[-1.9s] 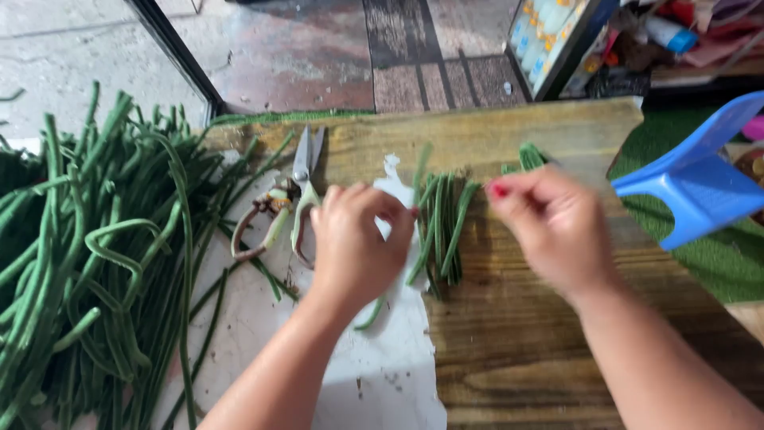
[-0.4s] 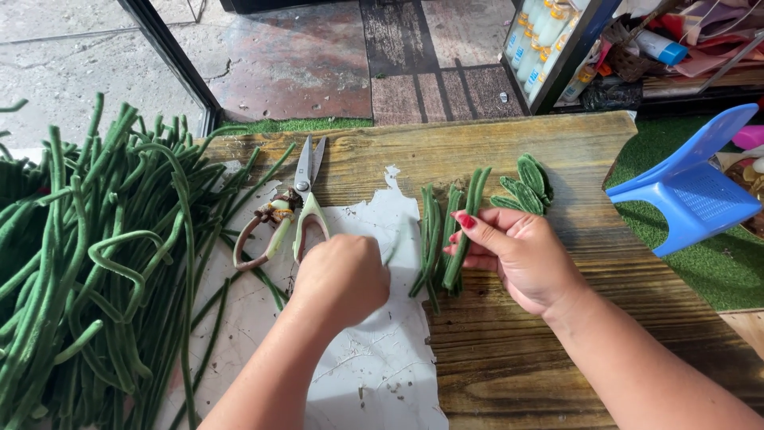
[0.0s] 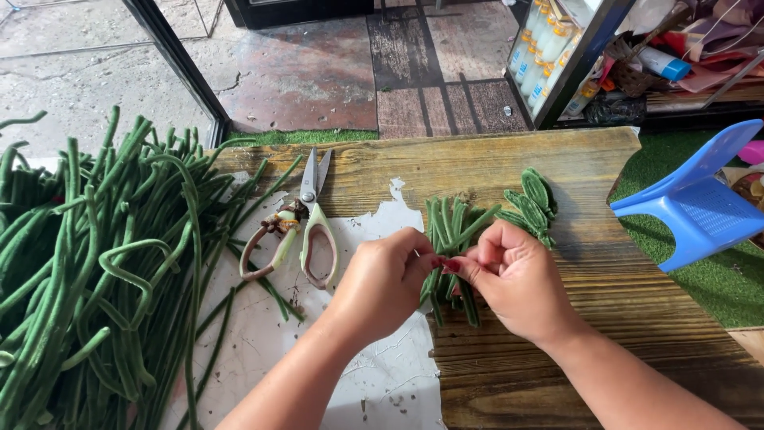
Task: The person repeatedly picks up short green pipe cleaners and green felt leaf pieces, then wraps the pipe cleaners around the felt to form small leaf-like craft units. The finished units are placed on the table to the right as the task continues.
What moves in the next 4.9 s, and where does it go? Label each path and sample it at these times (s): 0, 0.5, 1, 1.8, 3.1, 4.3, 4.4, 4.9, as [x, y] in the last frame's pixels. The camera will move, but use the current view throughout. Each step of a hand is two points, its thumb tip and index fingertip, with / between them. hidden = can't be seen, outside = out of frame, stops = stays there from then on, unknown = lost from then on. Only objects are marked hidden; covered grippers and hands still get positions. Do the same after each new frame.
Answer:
short green pipe cleaner bunch: [451, 258] [477, 264] [500, 353] [481, 295] [453, 263] [445, 254] [446, 259] [446, 264]
left hand: [428, 257]/[427, 257] [416, 262]/[413, 256] [461, 318]/[461, 311] [441, 294]/[438, 273] [419, 249]/[412, 252] [428, 253]/[426, 229] [441, 271]/[442, 256] [418, 257]/[424, 272]
right hand: [455, 258]/[481, 257] [479, 266]/[473, 256] [519, 367]/[514, 374] [490, 313]/[469, 298] [452, 286]/[434, 254] [455, 261]/[455, 275] [454, 264]/[457, 279] [453, 265]/[447, 268]

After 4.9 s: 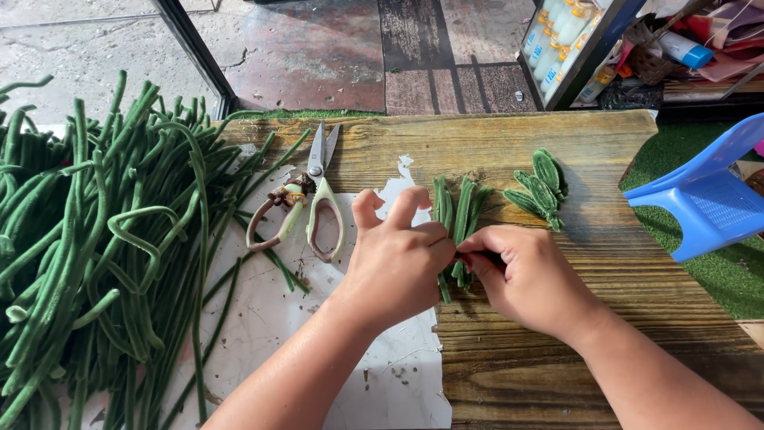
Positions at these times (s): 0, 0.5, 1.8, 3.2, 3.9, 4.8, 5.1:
left hand: [433, 247]/[438, 262] [439, 236]/[467, 253] [472, 258]/[477, 239] [447, 276]/[454, 211] [465, 263]/[465, 260] [467, 271]/[454, 287] [502, 261]/[493, 293]
right hand: [468, 256]/[461, 259] [483, 265]/[476, 265] [470, 259]/[473, 261] [476, 232]/[475, 245] [474, 234]/[474, 248] [472, 240]/[476, 256] [485, 231]/[483, 249]

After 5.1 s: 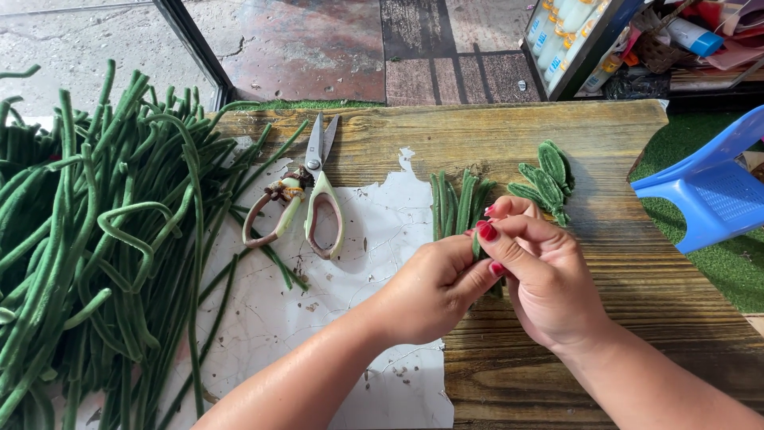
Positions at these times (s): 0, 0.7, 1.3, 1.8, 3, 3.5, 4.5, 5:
short green pipe cleaner bunch: [477, 246] [499, 252] [502, 249] [522, 247] [529, 233] [531, 238] [523, 237] [517, 231]
left hand: [505, 255]/[496, 288] [496, 285]/[486, 322] [493, 281]/[477, 320] [473, 258]/[473, 260] [473, 248]/[485, 239] [463, 240]/[478, 242] [467, 245]/[470, 247] [464, 227]/[472, 225]
right hand: [488, 223]/[485, 242] [479, 247]/[493, 292] [496, 228]/[471, 282] [493, 226]/[485, 255] [505, 226]/[489, 225] [511, 232]/[486, 239] [495, 224]/[480, 251] [487, 217]/[466, 239]

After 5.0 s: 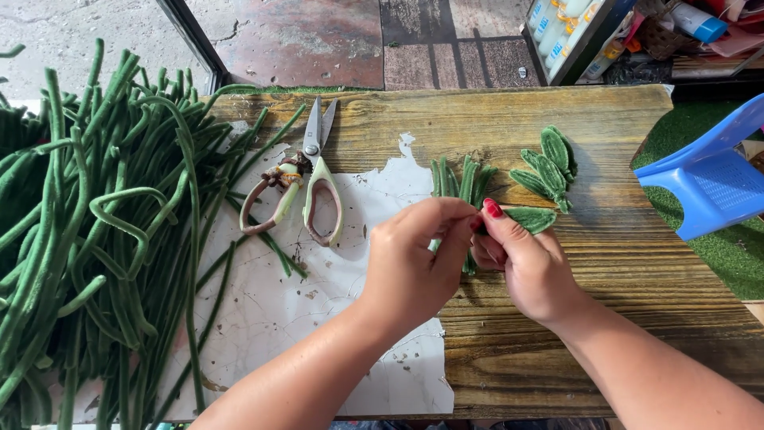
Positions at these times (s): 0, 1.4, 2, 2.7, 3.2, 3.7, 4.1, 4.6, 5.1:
short green pipe cleaner bunch: [519, 221] [509, 215] [493, 222] [501, 221] [508, 218] [510, 249] [482, 177] [458, 213] [461, 210]
left hand: [465, 217]/[473, 215] [462, 234]/[469, 235] [461, 239]/[464, 247] [460, 232]/[458, 235] [461, 236]/[456, 233] [467, 235]/[477, 250] [473, 209]/[473, 227] [458, 190]/[456, 206] [464, 188]/[464, 203]
right hand: [488, 206]/[466, 229] [481, 204]/[502, 256] [472, 227]/[500, 261] [461, 205]/[468, 258] [475, 210]/[478, 259] [480, 236]/[478, 257] [482, 193]/[463, 205] [455, 243]/[453, 254] [457, 238]/[465, 257]

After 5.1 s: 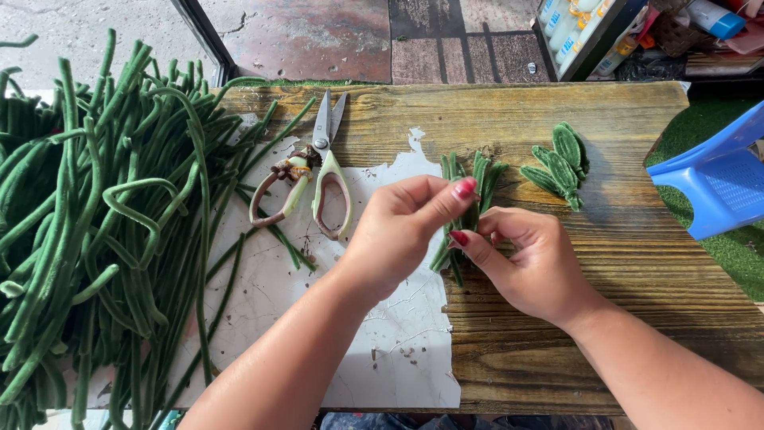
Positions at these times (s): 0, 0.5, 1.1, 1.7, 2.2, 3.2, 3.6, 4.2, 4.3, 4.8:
short green pipe cleaner bunch: [467, 209] [517, 165] [539, 165] [563, 165] stops
short green pipe cleaner bunch: hidden hidden [450, 193] [491, 192] [487, 201] [539, 178] [485, 208] [475, 230] stops
left hand: [470, 186]/[469, 202] [454, 193]/[447, 171] [446, 204]/[425, 225] [480, 224]/[473, 227] [487, 231]/[473, 220] [407, 189]/[421, 196] [463, 208]/[465, 201] [457, 240]/[455, 249] [462, 245]/[458, 252] [472, 242]/[473, 237]
right hand: [462, 237]/[469, 256] [505, 199]/[511, 203] [508, 196]/[522, 197] [489, 196]/[488, 202] [480, 207]/[476, 204] [581, 137]/[567, 145] [493, 196]/[480, 186] [481, 213]/[459, 200] [480, 212]/[457, 198] [486, 211]/[472, 206]

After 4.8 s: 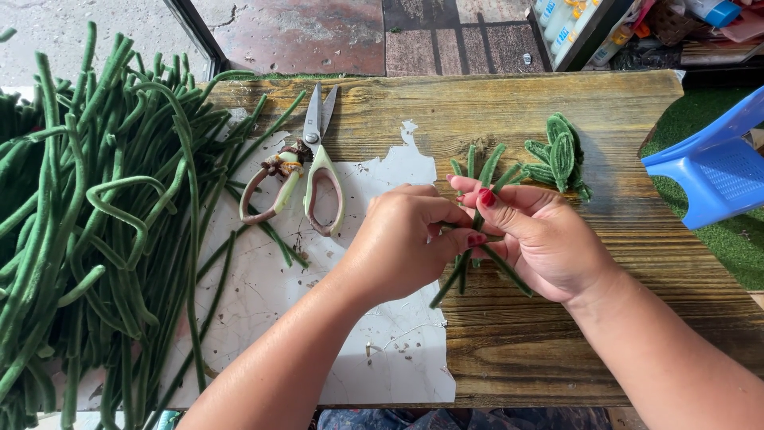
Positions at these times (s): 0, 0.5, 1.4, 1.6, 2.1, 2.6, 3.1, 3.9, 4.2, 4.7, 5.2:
short green pipe cleaner bunch: [477, 227] [481, 216] [477, 206] [496, 230] [557, 312] [487, 207] [470, 214] [465, 209] [469, 225] [463, 246] [485, 226]
left hand: [470, 237]/[471, 231] [473, 225]/[465, 242] [444, 204]/[455, 198] [450, 215]/[444, 208] [500, 281]/[494, 274] [440, 194]/[440, 191] [433, 185]/[429, 189] [437, 191]/[464, 163] [460, 204]/[472, 208] [461, 248]/[452, 267] [453, 211]/[490, 225]
right hand: [483, 204]/[469, 199] [489, 198]/[473, 197] [473, 226]/[466, 195] [505, 236]/[488, 231] [556, 320]/[561, 337] [486, 226]/[470, 198] [501, 206]/[457, 209] [470, 212]/[474, 228] [478, 231]/[474, 231] [468, 255]/[464, 260] [506, 233]/[489, 238]

